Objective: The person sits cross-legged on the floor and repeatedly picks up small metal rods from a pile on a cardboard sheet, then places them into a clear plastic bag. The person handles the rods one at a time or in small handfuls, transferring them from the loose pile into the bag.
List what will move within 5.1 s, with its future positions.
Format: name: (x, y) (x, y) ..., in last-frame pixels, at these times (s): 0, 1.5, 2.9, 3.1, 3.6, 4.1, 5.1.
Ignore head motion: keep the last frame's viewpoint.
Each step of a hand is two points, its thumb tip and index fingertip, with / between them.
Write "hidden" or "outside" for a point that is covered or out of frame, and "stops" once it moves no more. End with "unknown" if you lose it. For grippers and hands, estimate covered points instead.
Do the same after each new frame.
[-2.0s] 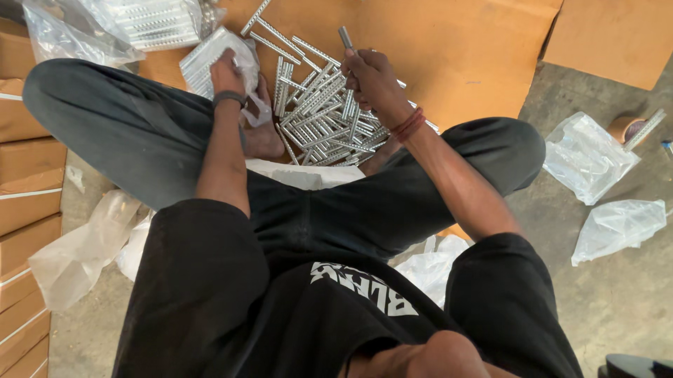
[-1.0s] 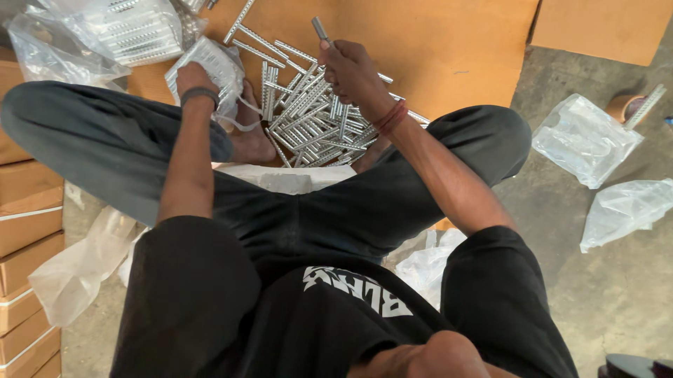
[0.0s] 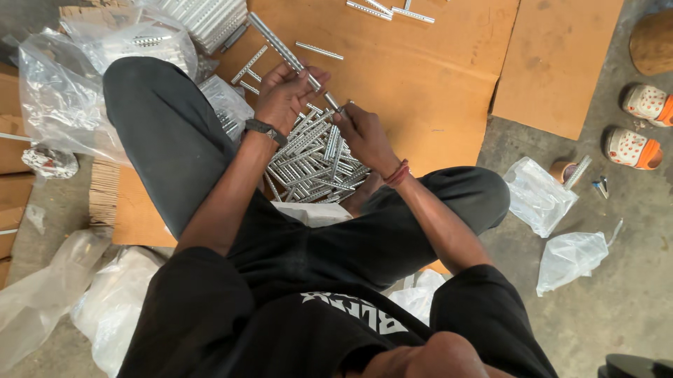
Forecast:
dark grey metal pin tool: (334, 105) (350, 110) (344, 109) (344, 108) (337, 105) (343, 116) (326, 134)
silver perforated rod: (284, 51) (314, 94) hidden hidden hidden hidden hidden
left hand: (305, 74)/(309, 64) (310, 97)/(309, 91) (239, 105)/(231, 102) (239, 111)/(210, 90) (242, 113)/(230, 103) (229, 138)/(223, 128) (296, 138)/(303, 123)
right hand: (337, 115)/(339, 126) (346, 119)/(355, 123) (342, 118)/(354, 119) (341, 117)/(351, 116) (336, 116)/(347, 113) (341, 126)/(352, 123) (329, 142)/(333, 138)

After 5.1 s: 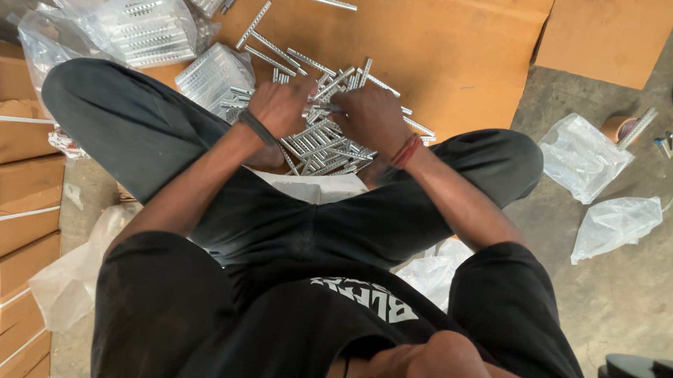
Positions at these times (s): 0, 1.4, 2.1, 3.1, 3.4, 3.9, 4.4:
dark grey metal pin tool: (330, 107) hidden (317, 98) (325, 97) (327, 88) (325, 92) (324, 106)
handful of silver rods: (307, 103) (279, 100) (268, 62) (263, 63) (267, 66) (263, 61) (282, 69)
left hand: (300, 111)/(306, 94) (264, 38)/(266, 59) (223, 1)/(241, 23) outside/(220, 15) (208, 5)/(232, 17) (199, 4)/(225, 16) (279, 26)/(265, 18)
right hand: (333, 116)/(339, 111) (375, 62)/(381, 65) (316, 103)/(326, 116) (332, 105)/(335, 128) (334, 99)/(333, 117) (332, 102)/(340, 123) (328, 110)/(336, 127)

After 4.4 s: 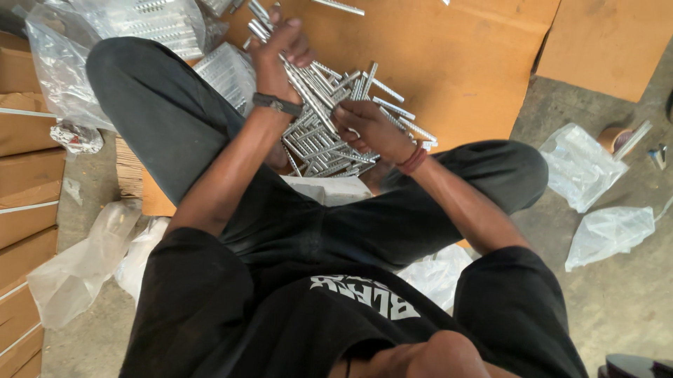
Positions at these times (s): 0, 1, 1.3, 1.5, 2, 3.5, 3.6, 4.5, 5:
dark grey metal pin tool: (334, 107) (338, 90) (339, 91) (337, 96) (368, 73) hidden hidden (388, 64) (377, 66)
handful of silver rods: (294, 69) (299, 50) (300, 54) (297, 47) (323, 49) (333, 119) hidden hidden hidden
left hand: (294, 27)/(280, 19) (320, 23)/(304, 23) (309, 19)/(304, 27) (298, 6)/(294, 11) (341, 90)/(327, 49) (325, 127)/(324, 104) (341, 129)/(337, 103) (244, 97)/(226, 80) (251, 108)/(239, 103)
right hand: (338, 111)/(346, 128) (335, 103)/(341, 129) (334, 108)/(340, 131) (338, 103)/(341, 128) (382, 91)/(380, 81) unknown

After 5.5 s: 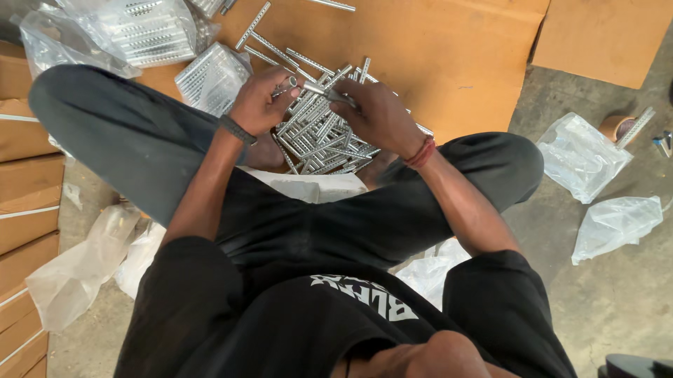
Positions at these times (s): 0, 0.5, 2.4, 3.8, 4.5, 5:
dark grey metal pin tool: (331, 96) (332, 105) hidden hidden (349, 30) (282, 84)
small bunch of silver rods: (288, 85) (273, 54) hidden hidden hidden hidden
left hand: (298, 86)/(299, 78) (252, 29)/(266, 18) (196, 110)/(200, 98) (238, 102)/(230, 102) (233, 81)/(227, 78) (234, 31)/(240, 37)
right hand: (331, 106)/(337, 97) (341, 118)/(349, 118) (334, 72)/(343, 76) (325, 63)/(324, 57) (349, 43)/(362, 50) (295, 94)/(311, 104)

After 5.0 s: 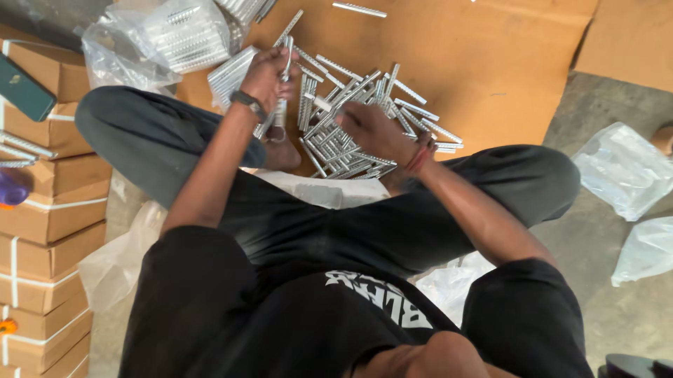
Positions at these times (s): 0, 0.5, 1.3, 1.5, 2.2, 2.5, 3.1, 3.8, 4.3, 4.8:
dark grey metal pin tool: (327, 107) (353, 72) (411, 64) (411, 50) (392, 61) (392, 68) (359, 97) (364, 116) (385, 121) (440, 117)
small bunch of silver rods: (284, 80) (322, 42) (333, 100) hidden hidden hidden hidden hidden hidden hidden
small bunch of silver rods: hidden hidden hidden hidden hidden hidden (329, 99) (352, 116) (374, 120) hidden
silver perforated rod: (360, 9) (360, 9) (360, 9) (360, 9) (360, 9) (360, 9) (360, 9) (360, 9) (360, 9) outside
left hand: (285, 55)/(289, 60) (320, 48)/(332, 47) (332, 104)/(336, 101) (352, 120)/(359, 113) (271, 105)/(262, 97) (275, 92)/(264, 88) (341, 103)/(345, 90) (360, 125)/(352, 120) (380, 123)/(371, 120) (368, 130)/(364, 126)
right hand: (338, 116)/(352, 124) (359, 91)/(364, 91) (414, 72)/(421, 73) (411, 61)/(422, 55) (392, 70)/(401, 66) (394, 76)/(404, 74) (362, 105)/(366, 95) (371, 121)/(379, 119) (393, 126)/(403, 128) (436, 123)/(448, 133)

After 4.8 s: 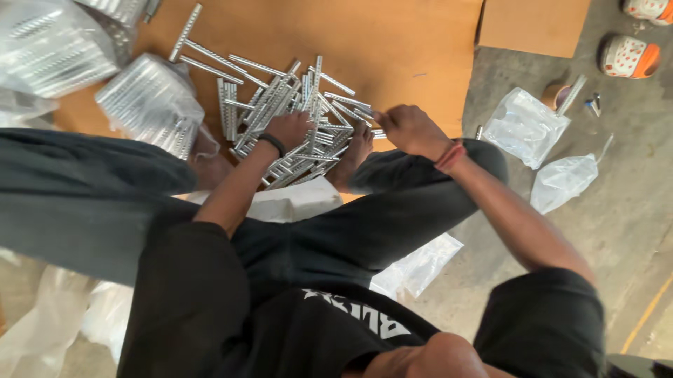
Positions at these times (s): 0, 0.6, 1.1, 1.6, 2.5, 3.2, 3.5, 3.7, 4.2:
dark grey metal pin tool: (377, 116) (380, 62) (377, 67) (383, 72) (383, 69) (357, 63) (350, 63) (351, 66) (373, 70)
silver perforated rod: outside outside (298, 69) (293, 65) stops
clear plastic bag of rods: (116, 11) (116, 11) (116, 11) outside outside outside stops
clear plastic bag of rods: (58, 55) (58, 55) (58, 55) (58, 55) (58, 55) (58, 55) (58, 55) (71, 43) (74, 14)
left hand: (305, 130)/(300, 127) outside (297, 69)/(294, 45) outside outside unknown
right hand: (375, 122)/(387, 129) (388, 71)/(404, 79) (384, 74)/(405, 81) (382, 78)/(401, 84) (381, 76)/(401, 84) (365, 73)/(386, 77) (356, 69)/(380, 76) (357, 69)/(380, 77) (380, 79)/(397, 84)

